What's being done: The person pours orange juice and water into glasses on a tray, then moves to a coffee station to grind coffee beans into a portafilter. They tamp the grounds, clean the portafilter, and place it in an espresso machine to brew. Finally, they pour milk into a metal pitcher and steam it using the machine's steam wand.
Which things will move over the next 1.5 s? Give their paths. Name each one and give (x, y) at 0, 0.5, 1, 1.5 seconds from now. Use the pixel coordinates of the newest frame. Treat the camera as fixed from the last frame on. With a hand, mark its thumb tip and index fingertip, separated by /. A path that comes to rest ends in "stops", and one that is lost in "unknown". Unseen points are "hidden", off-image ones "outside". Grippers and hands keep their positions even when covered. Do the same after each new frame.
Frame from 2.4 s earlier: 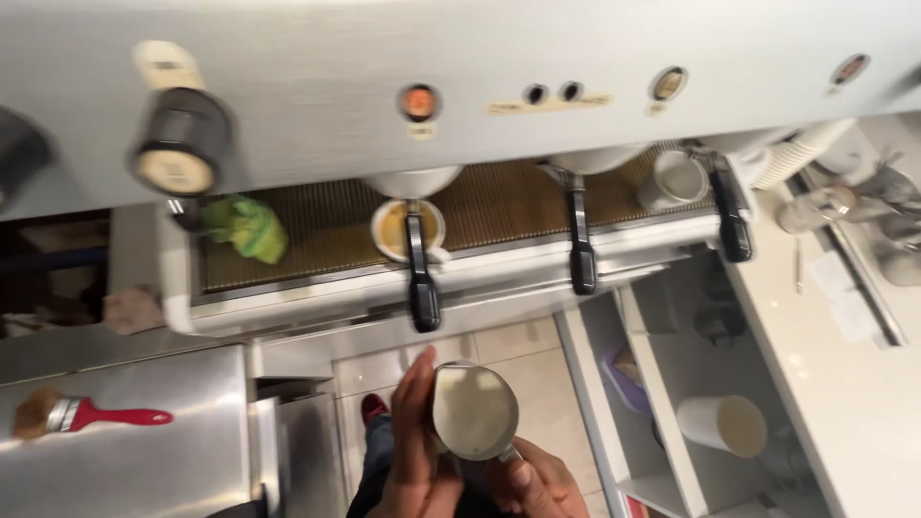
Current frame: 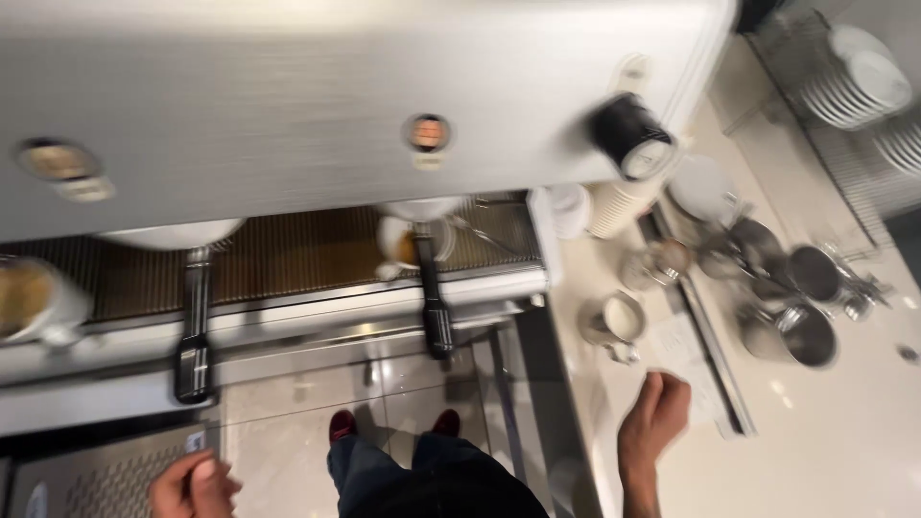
right hand: (645, 371)/(640, 373) (213, 427)/(216, 398) (50, 337)/(57, 343) (40, 336)/(39, 350)

